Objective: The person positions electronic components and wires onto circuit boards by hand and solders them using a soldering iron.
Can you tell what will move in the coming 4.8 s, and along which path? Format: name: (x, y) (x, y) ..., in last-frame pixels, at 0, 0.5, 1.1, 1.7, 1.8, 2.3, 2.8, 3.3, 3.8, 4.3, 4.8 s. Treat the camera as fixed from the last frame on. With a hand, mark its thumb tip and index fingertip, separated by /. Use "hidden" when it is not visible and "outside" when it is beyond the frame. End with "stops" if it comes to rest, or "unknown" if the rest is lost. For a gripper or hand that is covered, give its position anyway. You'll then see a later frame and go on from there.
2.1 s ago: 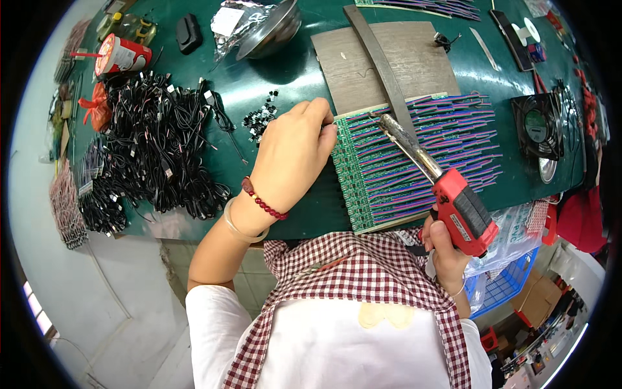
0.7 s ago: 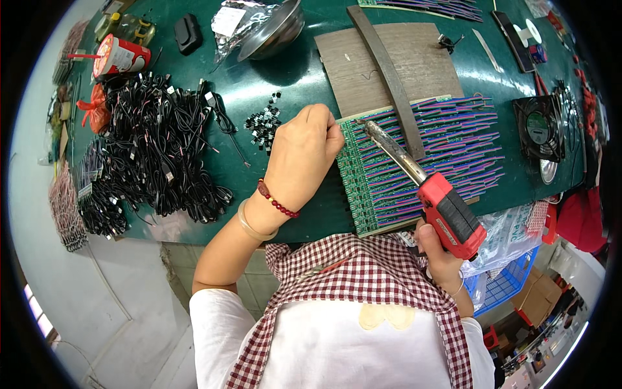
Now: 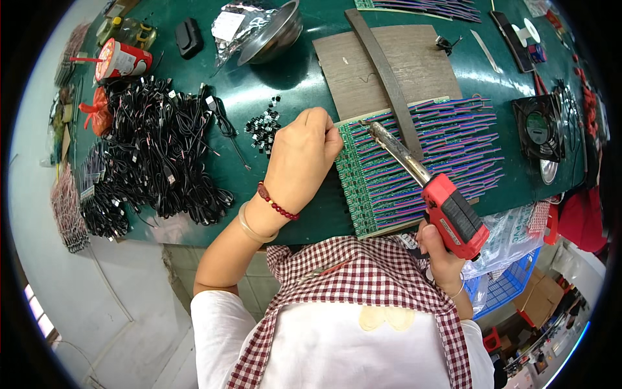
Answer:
red soldering gun: (442, 198) (451, 190) (483, 181) (437, 167) (430, 175) (438, 161) (421, 157) (425, 156) (426, 171) (455, 165) (424, 163)
bundled black USB cable: (224, 121) (224, 121) (219, 116) (272, 162) (284, 172) (355, 232) (343, 231) (340, 218) (351, 232) (344, 219) (357, 231)
left hand: (330, 129)/(325, 128) (332, 127)/(324, 125) (239, 156)/(239, 153) (377, 215)/(370, 211) (378, 224)/(373, 218) (377, 228)/(373, 224) (366, 218)/(361, 219) (363, 205)/(361, 208) (376, 222)/(373, 226) (369, 212)/(366, 214) (372, 221)/(370, 220)
right hand: (418, 232)/(423, 215) (429, 225)/(435, 206) (465, 214)/(465, 195) (393, 226)/(405, 200) (390, 227)/(404, 208) (397, 216)/(406, 203) (388, 218)/(392, 202) (390, 214)/(394, 202) (393, 223)/(404, 205) (412, 211)/(414, 197) (394, 222)/(401, 205)

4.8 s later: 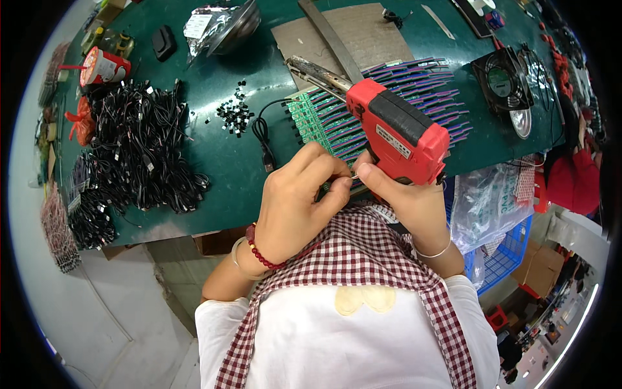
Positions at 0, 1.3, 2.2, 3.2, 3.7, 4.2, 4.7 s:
red soldering gun: (379, 113) (394, 119) (398, 113) (392, 110) (414, 107) (429, 149) (405, 153)
bundled black USB cable: (325, 189) (322, 188) (329, 183) (326, 185) (314, 176) (280, 140) (283, 116)
left hand: (339, 178)/(336, 177) (337, 180)/(334, 176) (348, 175)/(339, 172) (343, 176)/(338, 178) (335, 168)/(327, 170) (294, 132)/(290, 131) (288, 112)/(282, 111)
right hand: (360, 174)/(365, 157) (374, 170)/(375, 161) (360, 178)/(364, 166) (363, 177)/(367, 157) (377, 166)/(380, 153) (413, 182)/(418, 160) (393, 187)/(398, 173)

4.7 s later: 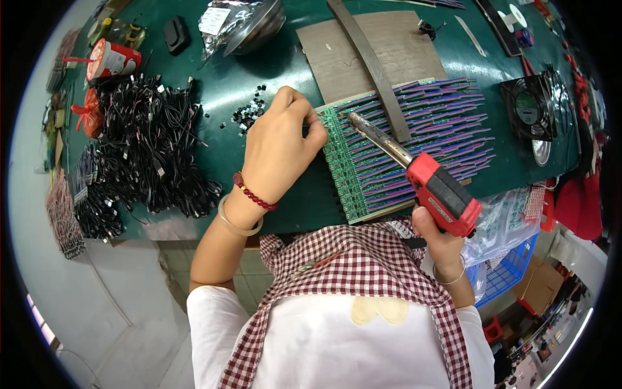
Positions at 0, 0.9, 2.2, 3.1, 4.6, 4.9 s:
red soldering gun: (428, 178) (425, 181) (413, 190) (432, 188) (432, 112) (420, 122)
bundled black USB cable: (305, 127) hidden hidden hidden (278, 162) (278, 162)
bundled black USB cable: hidden hidden hidden hidden (297, 183) (331, 203)
left hand: (311, 124)/(304, 122) (311, 121)/(304, 122) (313, 123)/(305, 124) (313, 124)/(304, 125) (322, 169)/(327, 176) (355, 188)/(352, 188)
right hand: (412, 212)/(418, 196) (404, 215)/(413, 202) (400, 222)/(410, 205) (410, 221)/(416, 205) (393, 186)/(405, 139) (380, 190)/(382, 172)

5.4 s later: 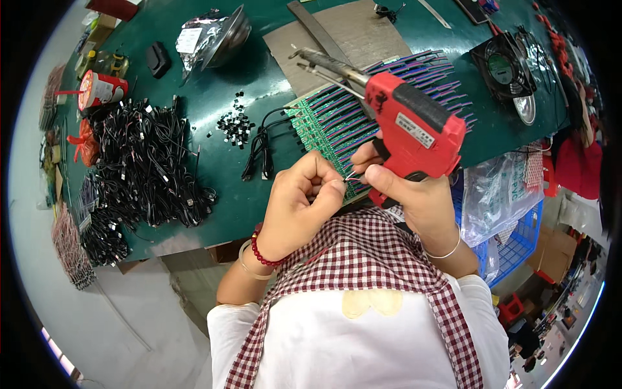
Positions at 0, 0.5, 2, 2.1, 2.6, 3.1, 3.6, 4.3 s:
red soldering gun: (395, 105) (426, 90) (407, 162) (406, 161) (403, 170) (407, 170) (412, 169) (405, 169)
bundled black USB cable: (316, 194) (318, 199) (285, 135) (284, 135) (290, 134) stops
left hand: (338, 184)/(333, 187) (343, 188)/(336, 192) (292, 125)/(288, 122) stops
right hand: (371, 170)/(381, 134) (386, 145)/(385, 144) (396, 197)/(401, 179) (395, 196)/(400, 180) (392, 204)/(399, 190) (395, 204)/(400, 185) (394, 203)/(401, 189) (393, 202)/(398, 185)

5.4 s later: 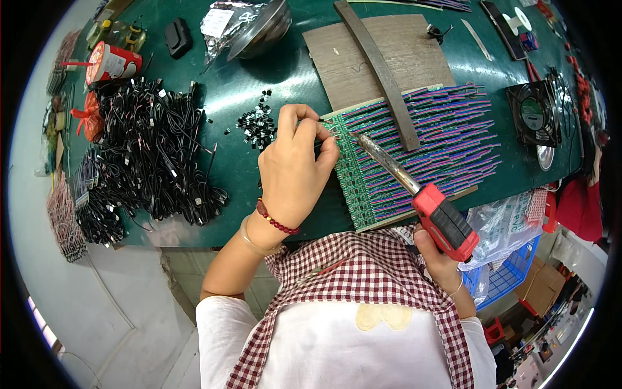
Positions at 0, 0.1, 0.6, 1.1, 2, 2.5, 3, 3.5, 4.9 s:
red soldering gun: (431, 204) (428, 205) (424, 207) (420, 209) (471, 193) (462, 151) (430, 140) (419, 138) (419, 209)
bundled black USB cable: (318, 148) (318, 147) hidden hidden hidden hidden (275, 179) stops
bundled black USB cable: hidden hidden hidden hidden hidden (279, 187) (336, 216) (344, 209) (255, 174)
left hand: (324, 139)/(317, 138) (325, 139)/(318, 138) (324, 142)/(321, 138) (326, 141)/(322, 137) (277, 141)/(267, 130) (306, 172)/(291, 181) (372, 212)/(361, 206) (359, 196)/(354, 195) (325, 149)/(322, 142)
right hand: (411, 235)/(419, 218) (410, 235)/(419, 220) (406, 237)/(416, 221) (404, 237)/(414, 220) (450, 219)/(452, 198) (417, 209)/(432, 167) (391, 206)/(392, 194) (388, 199)/(391, 184) (406, 237)/(419, 220)

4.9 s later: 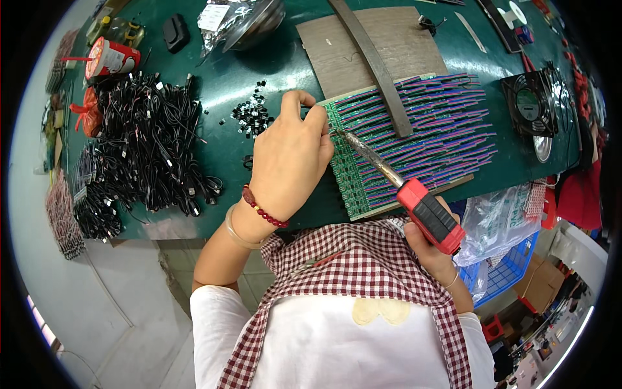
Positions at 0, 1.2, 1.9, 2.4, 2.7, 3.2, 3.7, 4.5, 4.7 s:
red soldering gun: (414, 198) (419, 202) (442, 198) (466, 182) (471, 176) (442, 122) (438, 129) (420, 132) (431, 136)
bundled black USB cable: hidden hidden hidden (182, 108) (184, 110) (327, 195) (354, 201) (337, 194) (331, 194)
left hand: (319, 137)/(316, 130) (319, 135)/(318, 129) (320, 134)/(320, 129) (295, 137)/(286, 126) (187, 124)/(185, 119) (348, 182)/(337, 175) (365, 191)/(360, 180) (361, 185)/(357, 187) (354, 183)/(348, 183)
right hand: (401, 227)/(415, 210) (403, 232)/(411, 217) (417, 226)/(420, 220) (447, 211)/(446, 188) (452, 205)/(450, 183) (401, 183)/(415, 147) (394, 192)/(397, 175) (390, 193)/(394, 164) (395, 191)/(402, 166)

